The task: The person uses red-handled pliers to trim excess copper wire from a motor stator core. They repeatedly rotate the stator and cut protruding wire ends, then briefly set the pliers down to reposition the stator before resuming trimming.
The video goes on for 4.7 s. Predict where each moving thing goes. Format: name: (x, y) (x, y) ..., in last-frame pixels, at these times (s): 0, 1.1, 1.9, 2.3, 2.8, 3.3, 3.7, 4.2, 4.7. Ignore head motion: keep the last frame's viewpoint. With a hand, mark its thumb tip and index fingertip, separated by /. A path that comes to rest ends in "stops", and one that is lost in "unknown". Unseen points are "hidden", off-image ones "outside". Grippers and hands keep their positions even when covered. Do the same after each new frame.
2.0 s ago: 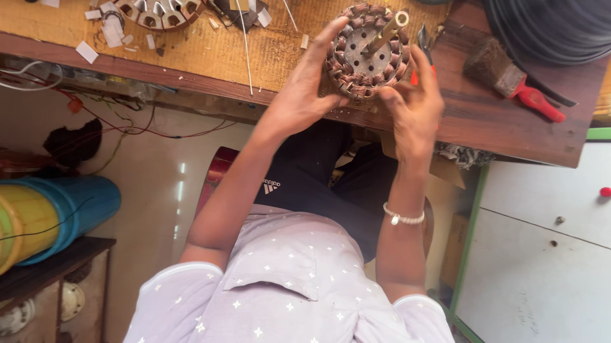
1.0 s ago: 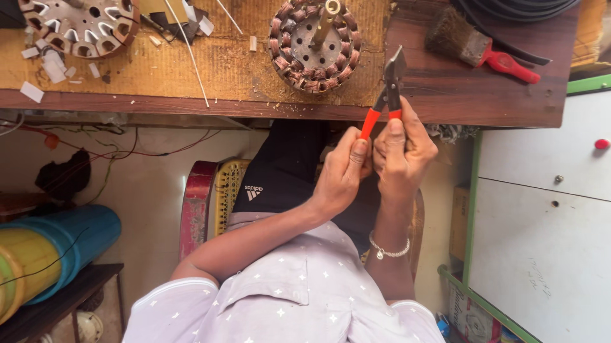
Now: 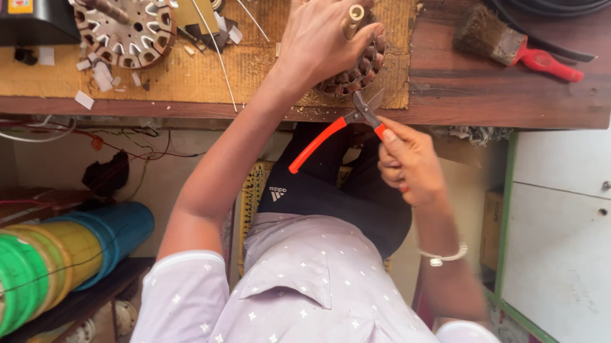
copper-wound motor stator: (347, 52) hidden (329, 49) (342, 49) (349, 56) (346, 58) (346, 58) (346, 58) (352, 53)
red-handled cutting pliers: (356, 122) (343, 124) (336, 132) (322, 130) (344, 135) (360, 153) (397, 147) (393, 153) (360, 126)
right hand: (387, 134)/(372, 118) (363, 134)/(362, 108) (338, 150)/(308, 153) (312, 156)/(297, 154) (322, 159)/(325, 165) (352, 161)/(343, 153) (405, 162)/(389, 135) (412, 179)/(407, 152) (395, 144)/(376, 129)

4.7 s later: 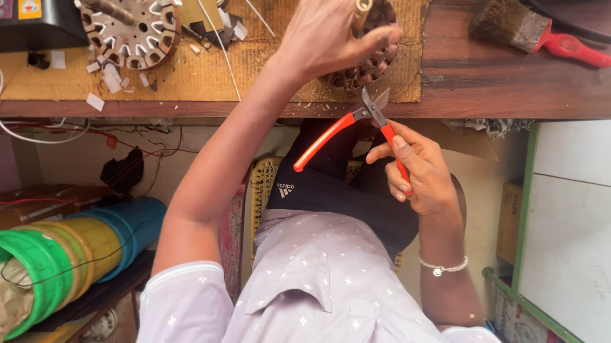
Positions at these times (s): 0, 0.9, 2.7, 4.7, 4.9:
copper-wound motor stator: (355, 44) (337, 55) (327, 52) (335, 62) (335, 62)
red-handled cutting pliers: (364, 120) (363, 113) (337, 121) (407, 168) (476, 108)
left hand: (398, 30)/(372, 21) (346, 12)/(334, 36) (308, 70)/(289, 46) (371, 56)/outside (312, 146)/(303, 123)
right hand: (401, 138)/(380, 122) (396, 128)/(374, 115) (370, 128)/(365, 116) (400, 170)/(388, 155) (466, 114)/(475, 105)

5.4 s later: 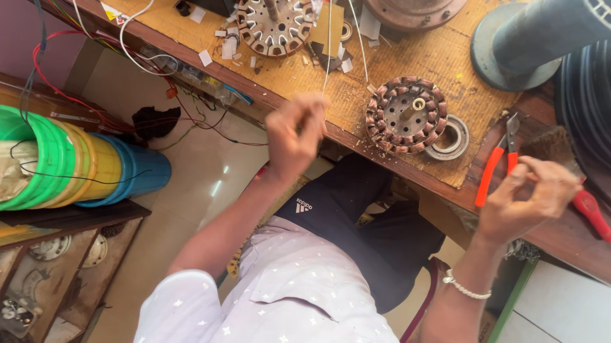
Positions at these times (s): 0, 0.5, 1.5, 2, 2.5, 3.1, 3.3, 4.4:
copper-wound motor stator: (406, 115) (406, 115) (406, 115) (406, 115) (406, 115) (426, 126) (446, 123) (431, 125)
red-handled cutting pliers: (504, 152) (504, 152) (504, 152) (504, 152) (504, 152) (533, 163) (522, 180) (421, 176)
left hand: (319, 113)/(325, 108) (326, 159)/(331, 156) unknown
right hand: (523, 165)/(523, 162) (428, 166)/(477, 110) outside outside outside (526, 179)/(540, 170) (530, 216)/(527, 197) (417, 200)/(414, 184)

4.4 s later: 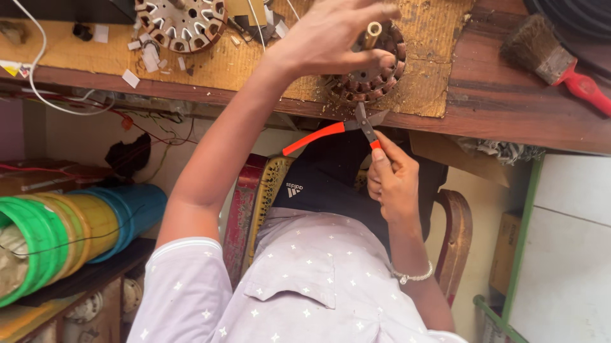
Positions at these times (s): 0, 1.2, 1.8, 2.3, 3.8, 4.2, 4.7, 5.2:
copper-wound motor stator: (365, 60) (364, 71) (364, 71) (371, 73) (364, 64) (367, 60) (371, 65) (363, 60)
red-handled cutting pliers: (357, 132) (362, 130) (348, 148) (345, 141) (381, 163) (395, 148) stops
left hand: (384, 62)/(389, 11) (351, 100)/(327, 90) (350, 149)/(335, 136) (402, 68)/(410, 36) (394, 42)/(388, 6) (395, 47)/outside (388, 52)/(390, 10) (386, 50)/outside
right hand: (375, 152)/(369, 133) (383, 151)/(379, 128) (338, 169)/(315, 160) (333, 171)/(314, 161) (403, 171)/(384, 153) (418, 159)/(404, 140) (398, 165)/(398, 138) (407, 158)/(400, 137)

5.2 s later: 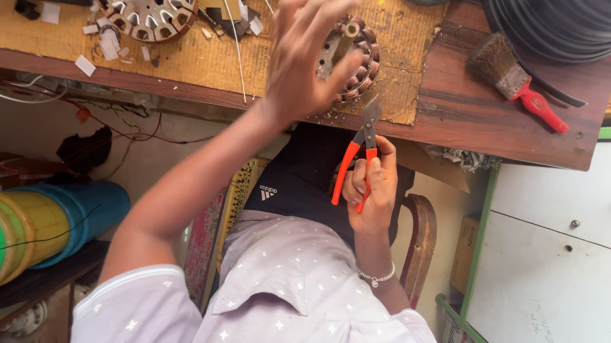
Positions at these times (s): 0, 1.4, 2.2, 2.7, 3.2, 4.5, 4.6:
red-handled cutting pliers: (363, 148) (340, 138) (333, 120) (330, 127) (318, 133) (373, 173) (387, 174)
right hand: (377, 158)/(371, 138) (358, 160)/(357, 139) (341, 136)/(346, 127) (342, 145)/(336, 135) (320, 145)/(294, 141) (376, 170)/(354, 162) (390, 175)/(370, 158)

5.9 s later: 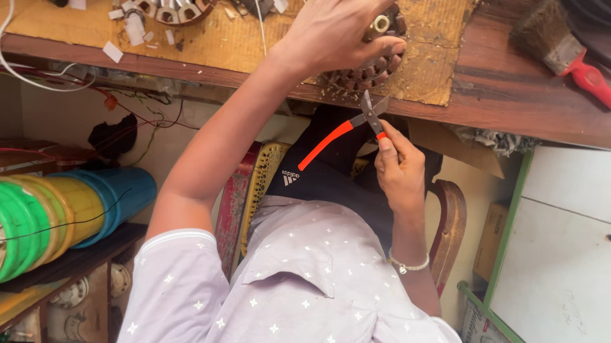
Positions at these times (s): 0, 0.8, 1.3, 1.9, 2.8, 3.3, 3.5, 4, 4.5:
copper-wound motor stator: hidden (369, 50) (361, 43) (369, 2) (369, 2) (373, 26) (374, 34) (366, 43) (360, 40)
red-handled cutting pliers: (363, 125) (354, 113) (358, 114) (348, 106) (353, 117) (341, 117) (340, 123) (354, 135) (378, 164)
right hand: (384, 137)/(378, 120) (363, 117)/(358, 117) (372, 120)/(375, 108) (358, 137)/(357, 113) (360, 132)/(323, 119) (321, 142)/(315, 134) (309, 140)/(315, 135) (334, 152)/(330, 144) (394, 173)/(376, 151)

